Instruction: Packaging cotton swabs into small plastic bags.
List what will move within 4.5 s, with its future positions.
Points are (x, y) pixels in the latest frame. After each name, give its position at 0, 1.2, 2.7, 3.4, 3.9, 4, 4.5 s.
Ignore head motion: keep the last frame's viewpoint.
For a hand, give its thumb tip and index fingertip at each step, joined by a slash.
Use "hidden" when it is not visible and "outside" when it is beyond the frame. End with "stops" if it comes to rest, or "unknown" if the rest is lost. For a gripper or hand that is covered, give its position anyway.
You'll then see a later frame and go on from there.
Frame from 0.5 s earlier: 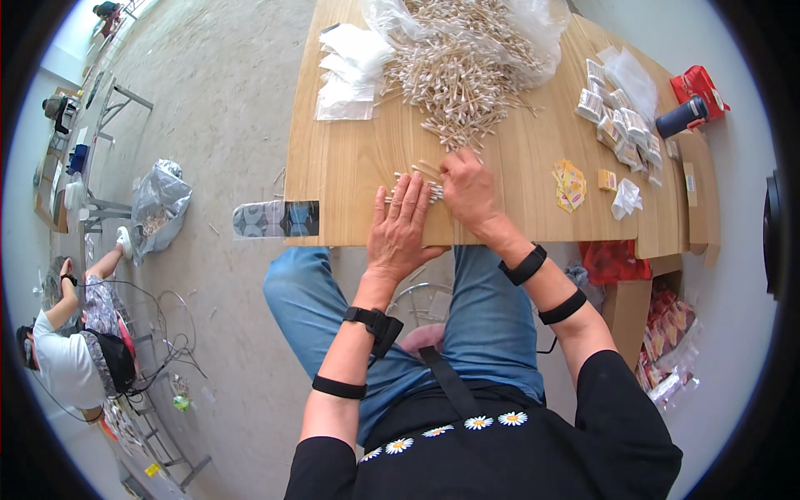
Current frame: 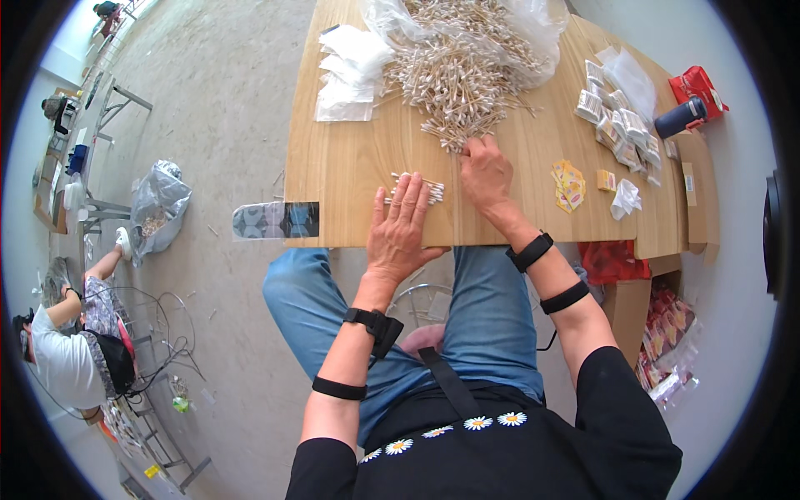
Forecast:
small bunch of cotton swabs: hidden hidden (388, 209) (379, 210) (378, 211) (376, 211) (370, 213)
right hand: (467, 156)/(467, 155) (446, 154)/(445, 155) (419, 228)/(424, 177) (397, 247)/(392, 192) (382, 254)/(379, 192) (380, 253)/(377, 193) (370, 242)/(368, 192)

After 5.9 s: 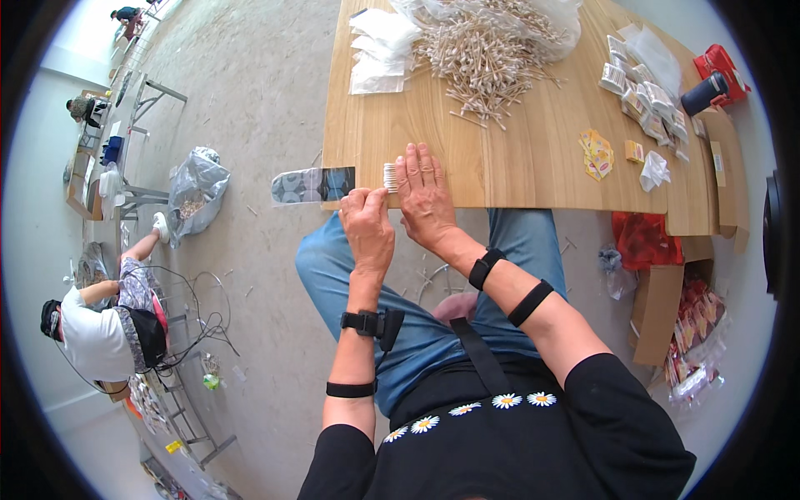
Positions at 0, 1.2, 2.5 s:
left hand: (384, 201)/(385, 193) (382, 191)/(382, 184) (381, 188)/(382, 175)

